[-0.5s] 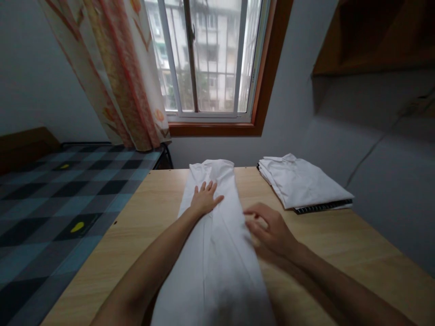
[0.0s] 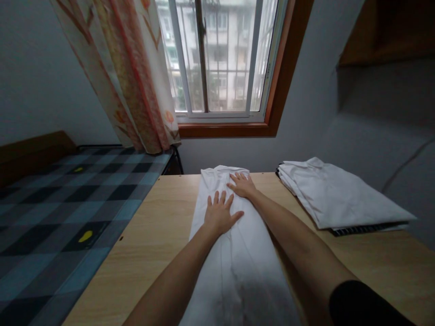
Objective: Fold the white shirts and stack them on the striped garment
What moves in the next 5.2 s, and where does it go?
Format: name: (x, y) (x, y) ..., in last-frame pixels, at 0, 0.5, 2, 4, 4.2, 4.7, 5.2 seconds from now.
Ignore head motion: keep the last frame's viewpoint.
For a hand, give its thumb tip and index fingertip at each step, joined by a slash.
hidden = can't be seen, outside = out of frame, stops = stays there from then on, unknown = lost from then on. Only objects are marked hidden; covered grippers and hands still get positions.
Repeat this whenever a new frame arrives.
white collared shirt: (232, 237) (232, 238) (237, 285) (263, 264) (260, 263) (266, 270) (263, 269)
left hand: (243, 212)/(232, 194) (244, 212)/(232, 194) (259, 313)/(267, 270) (228, 206)/(225, 201) (222, 209)/(217, 198) (265, 239)/(261, 219) (265, 245)/(259, 224)
right hand: (227, 183)/(230, 174) (228, 185)/(224, 178) outside (287, 206)/(286, 204) (287, 205)/(284, 202) (286, 316)/(272, 260) outside

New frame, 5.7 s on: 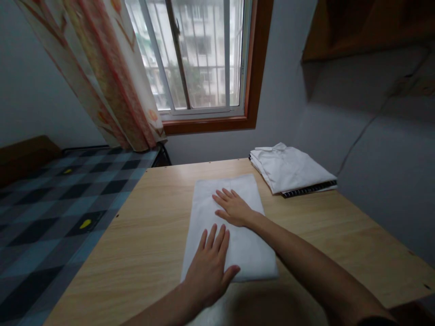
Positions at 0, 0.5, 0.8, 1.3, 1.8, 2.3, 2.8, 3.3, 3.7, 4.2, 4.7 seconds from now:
white collared shirt: (228, 225) (230, 228) (229, 226) (234, 212) (223, 205) (228, 203) (231, 214) (210, 212) (222, 236) (223, 240) (225, 241)
left hand: (238, 269)/(230, 234) (231, 289)/(234, 245) (221, 272)/(228, 255) (218, 239)/(218, 241) (189, 236)/(191, 233) (176, 212)/(170, 209) (202, 224)/(208, 210) (201, 259)/(199, 231) (236, 308)/(252, 277) (225, 210)/(226, 201) (205, 196)/(202, 184)
right hand: (216, 212)/(213, 196) (242, 196)/(242, 184) (250, 233)/(246, 208) (268, 219)/(258, 214) (262, 188)/(260, 195) (232, 155)/(234, 155) (262, 187)/(261, 182) (246, 229)/(243, 219) (244, 200)/(240, 193) (236, 195)/(234, 196) (242, 195)/(240, 196)

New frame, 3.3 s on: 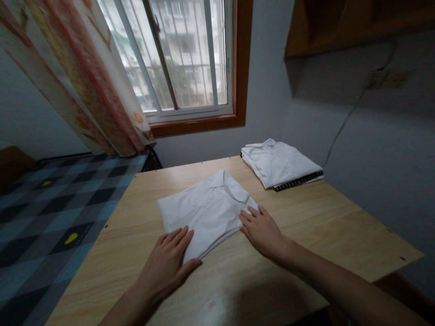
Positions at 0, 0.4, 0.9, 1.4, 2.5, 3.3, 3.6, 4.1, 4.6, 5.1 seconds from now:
white collared shirt: (205, 213) (219, 235) (220, 239) (221, 240) (217, 241) (251, 179) (283, 143) (279, 158) stops
left hand: (198, 260)/(195, 233) (235, 304)/(249, 271) (219, 209)/(221, 200) (198, 197)/(194, 186) (168, 209)/(169, 208) (239, 194)/(229, 179) (271, 162)/(266, 154) (247, 204)/(252, 199) (168, 202)/(167, 197) (114, 221)/(124, 188)
right hand: (241, 226)/(238, 217) (238, 197)/(233, 191) (229, 193)/(228, 194) (236, 193)/(234, 194) (253, 208)/(249, 201) (282, 172)/(266, 154) (308, 141)/(308, 130) (287, 163)/(289, 157) (291, 176)/(287, 171) (328, 178)/(295, 159)

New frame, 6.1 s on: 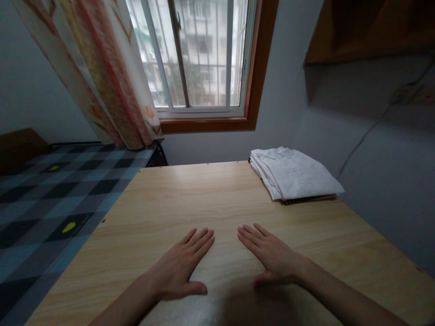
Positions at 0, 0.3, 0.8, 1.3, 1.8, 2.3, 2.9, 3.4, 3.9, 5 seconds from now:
white collared shirt: (294, 172) (294, 172) (293, 172) (274, 212) (253, 245) (229, 259) stops
left hand: (206, 299)/(218, 240) (186, 229)/(190, 224) (187, 223)/(188, 229) (189, 230)/(192, 216) (222, 292)/(227, 261) (213, 222)/(212, 225) (211, 203)/(213, 205) (217, 210)/(217, 209) (217, 209)/(215, 209) (222, 210)/(220, 213)
right hand: (254, 289)/(237, 236) (267, 225)/(260, 209) (292, 194)/(285, 187) (255, 253)/(248, 240) (245, 220)/(245, 204) (218, 213)/(217, 211) (216, 210)/(217, 208) (221, 205)/(220, 206) (227, 200)/(226, 201) (222, 211)/(224, 215)

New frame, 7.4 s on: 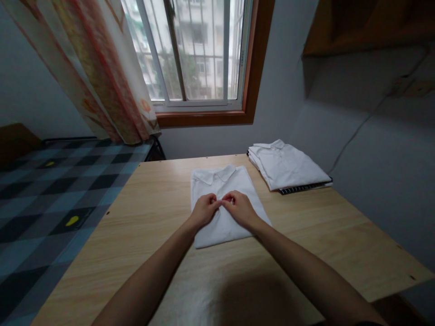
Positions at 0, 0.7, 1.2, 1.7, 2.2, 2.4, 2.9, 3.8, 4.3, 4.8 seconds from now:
white collared shirt: (226, 205) (228, 205) (228, 204) (228, 205) (227, 205) (228, 204) (227, 205) (224, 186) (223, 184) (223, 182)
left hand: (223, 201)/(216, 207) (225, 204)/(216, 207) (222, 204)/(221, 209) (223, 202)/(224, 204) (226, 208)/(223, 207) (224, 205)/(225, 207) (222, 204)/(223, 205) (227, 211)/(224, 214) (227, 209)/(222, 212) (226, 204)/(225, 207)
right hand: (224, 200)/(223, 200) (224, 205)/(224, 207) (227, 204)/(226, 207) (226, 203)/(226, 207) (227, 202)/(225, 206) (223, 204)/(226, 207) (228, 199)/(229, 204) (231, 202)/(230, 202) (228, 208)/(228, 210) (230, 205)/(229, 206)

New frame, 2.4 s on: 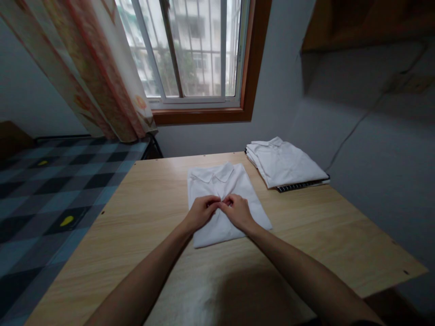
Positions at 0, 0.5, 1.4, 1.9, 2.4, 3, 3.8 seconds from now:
white collared shirt: (225, 203) (224, 203) (220, 185) (220, 182) stops

